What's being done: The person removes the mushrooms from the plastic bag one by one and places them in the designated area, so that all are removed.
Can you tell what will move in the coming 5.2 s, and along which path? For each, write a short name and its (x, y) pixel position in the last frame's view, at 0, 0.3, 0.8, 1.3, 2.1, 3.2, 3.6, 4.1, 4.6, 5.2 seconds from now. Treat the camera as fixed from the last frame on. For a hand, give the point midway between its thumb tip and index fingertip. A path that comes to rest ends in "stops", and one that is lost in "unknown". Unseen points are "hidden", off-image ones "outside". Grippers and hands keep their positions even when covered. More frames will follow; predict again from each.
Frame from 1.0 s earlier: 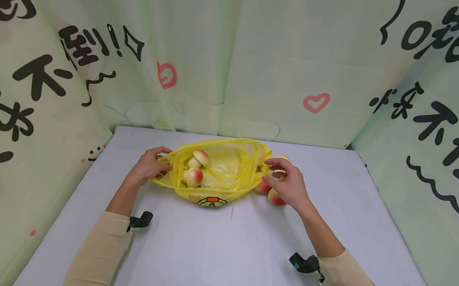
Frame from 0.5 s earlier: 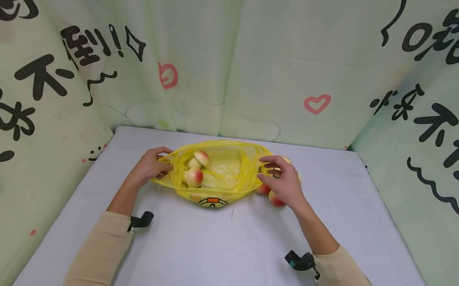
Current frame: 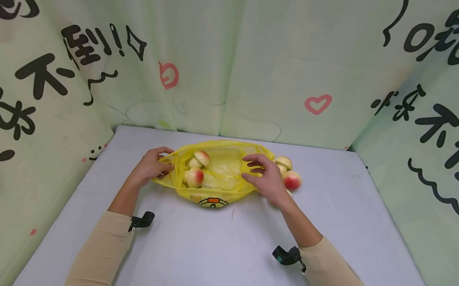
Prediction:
red and cream mushroom: (194, 177) (194, 177) (194, 177) (194, 177) (194, 177) (194, 179) (194, 179) (202, 174) (214, 169) (229, 170)
right hand: (249, 167) (240, 166) (226, 167) (216, 169) (202, 173) (198, 177) (199, 177) (205, 173) (218, 169) (233, 169)

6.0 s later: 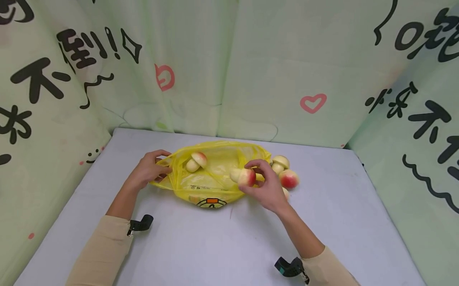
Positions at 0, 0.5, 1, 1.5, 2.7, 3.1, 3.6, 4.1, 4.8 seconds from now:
red and cream mushroom: (244, 177) (263, 177) (279, 181) (294, 188) (301, 199) stops
right hand: (249, 176) (268, 177) (285, 180) (299, 187) (304, 197) (303, 198) (301, 196) (301, 194) (302, 180)

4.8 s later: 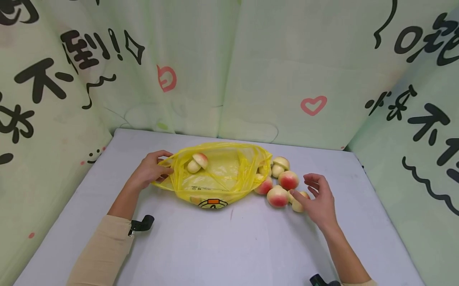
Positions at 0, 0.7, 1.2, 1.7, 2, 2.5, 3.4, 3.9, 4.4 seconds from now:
right hand: (303, 182) (285, 171) (263, 167) (250, 165) (245, 164) (233, 162) (219, 161) (216, 157) (212, 156)

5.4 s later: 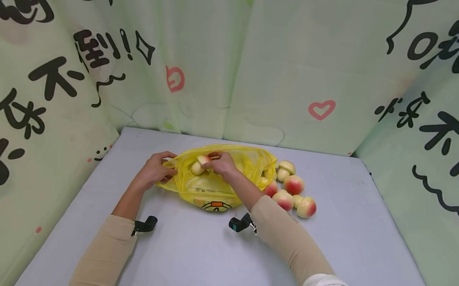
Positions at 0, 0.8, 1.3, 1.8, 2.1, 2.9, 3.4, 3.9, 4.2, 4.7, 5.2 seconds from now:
red and cream mushroom: (202, 164) (206, 167) (211, 167) (218, 167) (226, 167) (248, 168) (262, 168) (276, 168) (287, 168) (302, 168) (314, 173)
right hand: (211, 160) (214, 161) (220, 162) (226, 164) (234, 164) (256, 164) (270, 164) (284, 163) (295, 163) (310, 162) (320, 166)

